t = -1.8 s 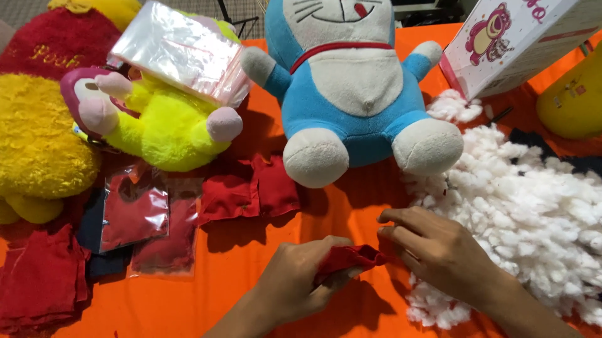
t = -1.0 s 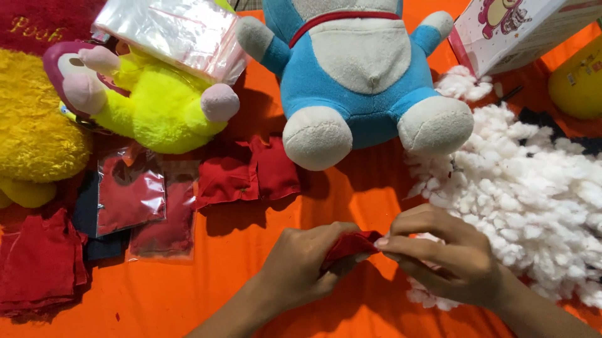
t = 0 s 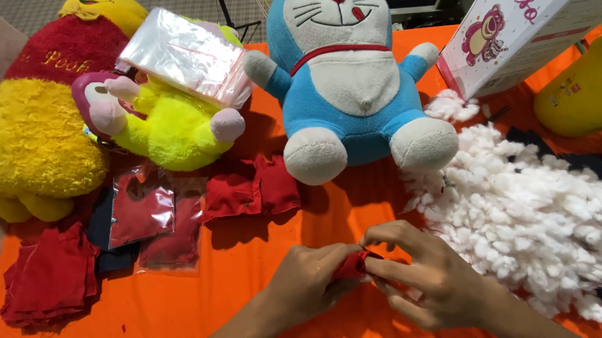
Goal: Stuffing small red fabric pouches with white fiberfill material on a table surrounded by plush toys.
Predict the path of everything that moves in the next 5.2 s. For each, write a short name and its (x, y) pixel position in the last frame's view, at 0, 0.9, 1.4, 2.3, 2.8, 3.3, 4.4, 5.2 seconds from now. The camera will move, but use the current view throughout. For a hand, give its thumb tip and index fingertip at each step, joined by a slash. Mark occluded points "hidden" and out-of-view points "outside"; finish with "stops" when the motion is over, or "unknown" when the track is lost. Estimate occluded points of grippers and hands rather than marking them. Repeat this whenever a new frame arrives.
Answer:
small red fabric pouch: (352, 266) (358, 267) (355, 258) (352, 244) stops
left hand: (367, 275)/(360, 255) (366, 274)/(369, 251) (364, 259)/(361, 236) (362, 256)/(369, 234) (356, 261)/(360, 238) (354, 254)/(357, 233) (361, 253)/(359, 231) (360, 253)/(359, 233)
right hand: (381, 280)/(368, 268) (378, 272)/(376, 263) (374, 264)/(377, 255) (387, 259)/(371, 239) (412, 253)/(382, 224) (396, 231)/(387, 209) (397, 228)/(383, 216) (397, 225)/(384, 210)

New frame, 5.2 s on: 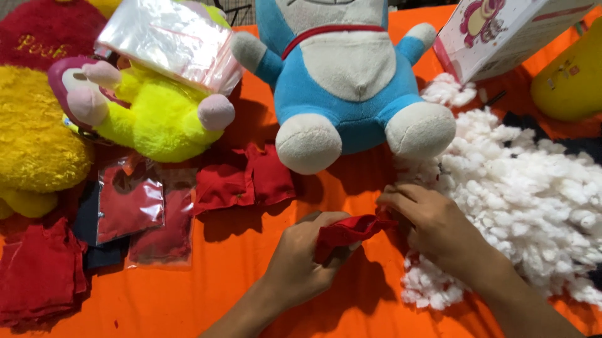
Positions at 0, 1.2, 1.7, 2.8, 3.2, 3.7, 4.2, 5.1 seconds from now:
small red fabric pouch: (348, 232) (349, 233) (348, 233) (353, 241) (355, 242) (357, 243) (347, 233) (349, 238)
white fiberfill tuft: hidden (394, 203) (394, 195) (382, 230) hidden hidden hidden hidden
white fiberfill tuft with thread: hidden hidden hidden (381, 214) (388, 221) (396, 227) (387, 208) (389, 219)
right hand: (392, 214)/(379, 199) (394, 207)/(391, 195) (392, 203)/(396, 192) (392, 241)/(381, 232) (380, 252)/(375, 236) (387, 253)/(382, 253) (399, 218)/(389, 201) (401, 227)/(406, 210)

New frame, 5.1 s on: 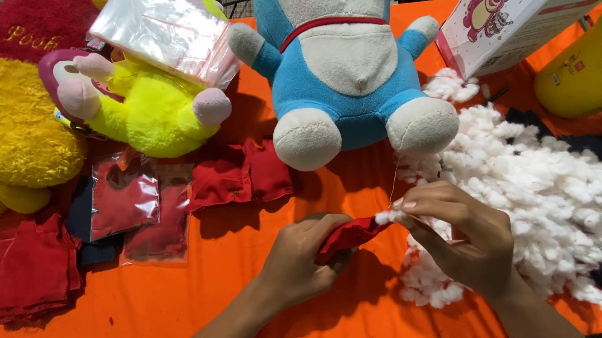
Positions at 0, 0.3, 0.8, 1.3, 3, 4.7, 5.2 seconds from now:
small red fabric pouch: (348, 236) (348, 240) (354, 244) (354, 245) (362, 252) (367, 251) (367, 251)
white fiberfill tuft with thread: (388, 217) (380, 227) hidden hidden hidden hidden hidden
left hand: (349, 251)/(352, 225) (351, 252)/(355, 227) (351, 254)/(359, 229) (354, 252)/(362, 229) (358, 263)/(365, 236) (369, 264)/(363, 258) (373, 266)/(355, 266)
right hand: (401, 225)/(407, 208) (385, 236)/(389, 221) (373, 258)/(367, 241) (376, 257)/(375, 240) unknown

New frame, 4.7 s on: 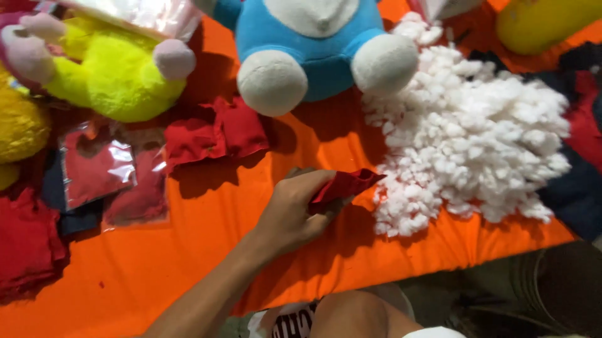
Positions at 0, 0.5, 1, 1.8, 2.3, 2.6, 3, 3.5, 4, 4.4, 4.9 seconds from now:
small red fabric pouch: (340, 187) (340, 186) (334, 185) (321, 161) (319, 161) (321, 162) (320, 162) (315, 163) (320, 164) (321, 167) (317, 169)
left hand: (343, 199)/(337, 194) (345, 199)/(329, 201) (336, 196)/(337, 186) (329, 173)/(332, 155) (328, 170)/(316, 180) (328, 171)/(318, 179) (327, 170)/(318, 175) (324, 171)/(308, 179) (327, 176)/(317, 175) (327, 178)/(322, 169) (319, 182)/(319, 173)

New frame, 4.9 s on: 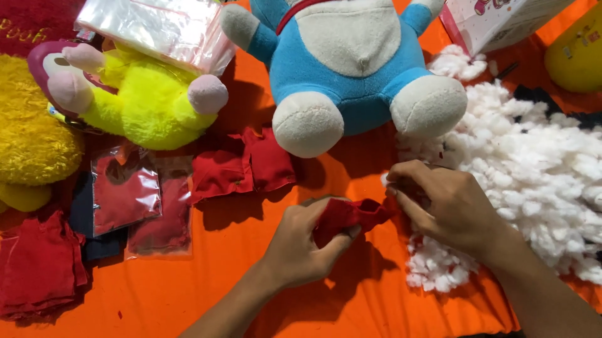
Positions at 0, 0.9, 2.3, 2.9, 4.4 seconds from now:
small red fabric pouch: (350, 218) (354, 221) (356, 224) (348, 233) (352, 236)
white fiberfill tuft: (387, 179) (386, 189) (396, 207) (369, 234) hidden
left hand: (351, 233)/(352, 222) (359, 235)/(356, 217) (361, 238)/(364, 216) (358, 241)/(364, 218) (372, 250)/(365, 230)
right hand: (392, 195)/(389, 175) (391, 202)/(386, 187) (399, 215)/(399, 204) (381, 241)/(371, 226) (382, 248)/(365, 237)

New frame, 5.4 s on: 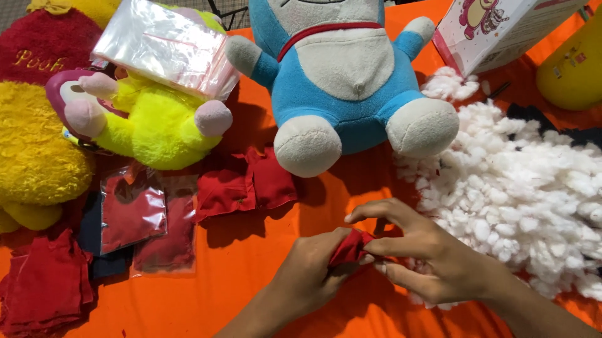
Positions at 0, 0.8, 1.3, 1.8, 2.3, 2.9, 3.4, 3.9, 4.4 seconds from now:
left hand: (370, 260)/(357, 257) (349, 253)/(362, 225) (364, 256)/(366, 223) (353, 251)/(360, 222) (364, 256)/(360, 223) (359, 263)/(366, 233) (346, 253)/(361, 233) (353, 254)/(363, 228) (348, 255)/(363, 232)
right hand: (378, 261)/(365, 261) (379, 246)/(368, 238) (378, 250)/(370, 242) (372, 266)/(358, 247) (373, 250)/(372, 234) (371, 268)/(358, 252) (379, 249)/(386, 251) (376, 259)/(367, 257) (374, 258)/(366, 242)

